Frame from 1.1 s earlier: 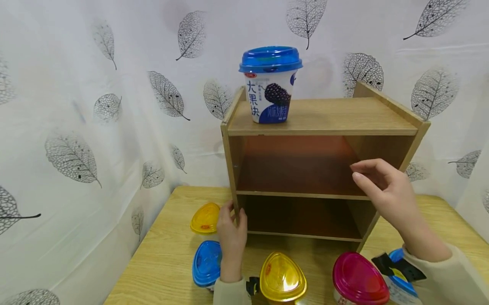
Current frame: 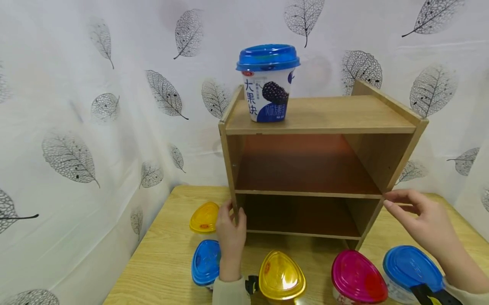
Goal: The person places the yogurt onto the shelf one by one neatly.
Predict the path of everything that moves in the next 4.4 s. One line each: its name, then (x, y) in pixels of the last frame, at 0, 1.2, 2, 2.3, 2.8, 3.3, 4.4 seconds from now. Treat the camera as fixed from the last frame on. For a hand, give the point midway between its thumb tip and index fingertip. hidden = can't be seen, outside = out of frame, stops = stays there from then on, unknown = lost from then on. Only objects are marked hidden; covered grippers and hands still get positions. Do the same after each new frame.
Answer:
left hand: (237, 205) (238, 205) (237, 205) (238, 206) (235, 189) (235, 180) (235, 183)
right hand: (387, 201) (414, 247) (399, 252) (394, 252) (396, 257) (406, 261) (413, 252)

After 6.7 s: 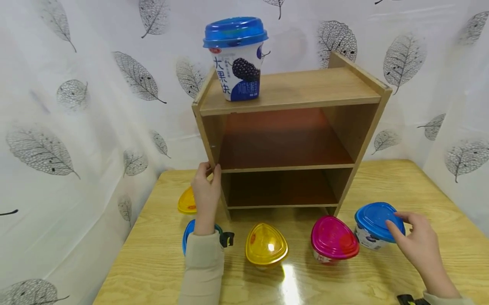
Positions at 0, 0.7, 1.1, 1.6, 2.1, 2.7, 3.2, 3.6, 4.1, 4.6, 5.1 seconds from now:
right hand: (392, 219) (401, 219) (403, 222) (402, 214) (399, 217) (403, 213) (398, 218) (400, 214) (398, 218) (397, 213) (379, 223)

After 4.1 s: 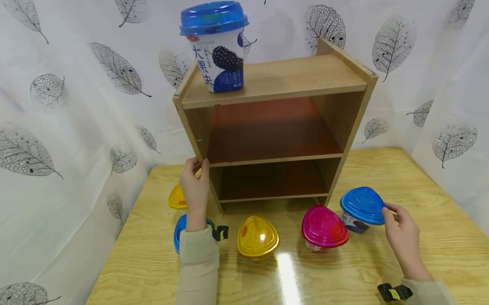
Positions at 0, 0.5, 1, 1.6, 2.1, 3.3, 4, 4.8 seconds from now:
blue-lidded yogurt cup: (361, 210) (361, 208) (361, 208) (361, 207) (363, 207) (390, 169) (413, 121) (441, 51)
right hand: (387, 206) (386, 201) (368, 212) (362, 214) (363, 212) (385, 172) (407, 125) (444, 57)

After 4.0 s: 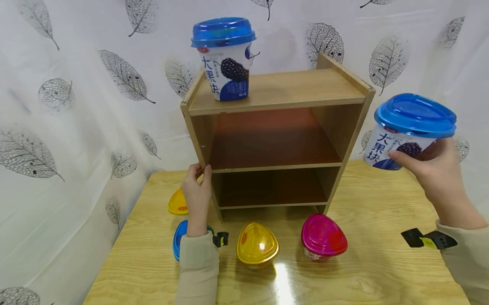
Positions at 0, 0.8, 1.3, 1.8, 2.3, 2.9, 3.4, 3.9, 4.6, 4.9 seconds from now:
blue-lidded yogurt cup: (409, 132) (433, 68) (406, 56) (379, 45) (354, 34) (344, 48) (340, 50) stops
right hand: (403, 135) (436, 73) unknown

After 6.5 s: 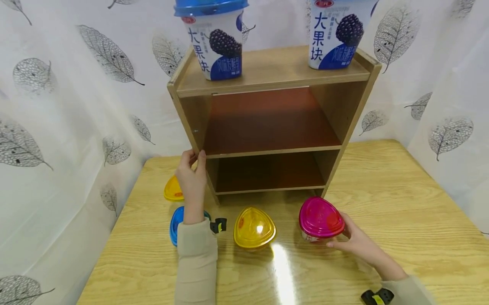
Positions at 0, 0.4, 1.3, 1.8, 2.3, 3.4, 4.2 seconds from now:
pink-lidded yogurt cup: (320, 221) (321, 221) (320, 221) (320, 221) (315, 219) (309, 213) (303, 209)
right hand: (329, 226) (324, 226) (319, 227) (318, 229) (314, 226) (307, 221) (302, 217)

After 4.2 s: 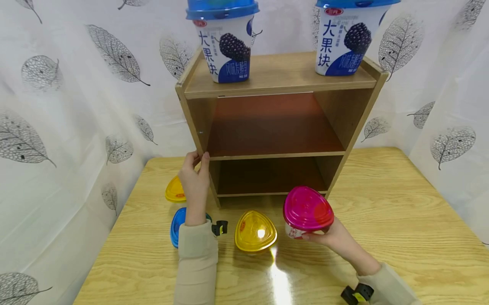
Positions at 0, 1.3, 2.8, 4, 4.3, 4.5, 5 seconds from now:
pink-lidded yogurt cup: (306, 213) (302, 203) (300, 190) (292, 182) (293, 180) (293, 179) (292, 175)
right hand: (304, 221) (298, 212) (297, 199) (292, 191) (292, 190) (291, 188) (290, 185)

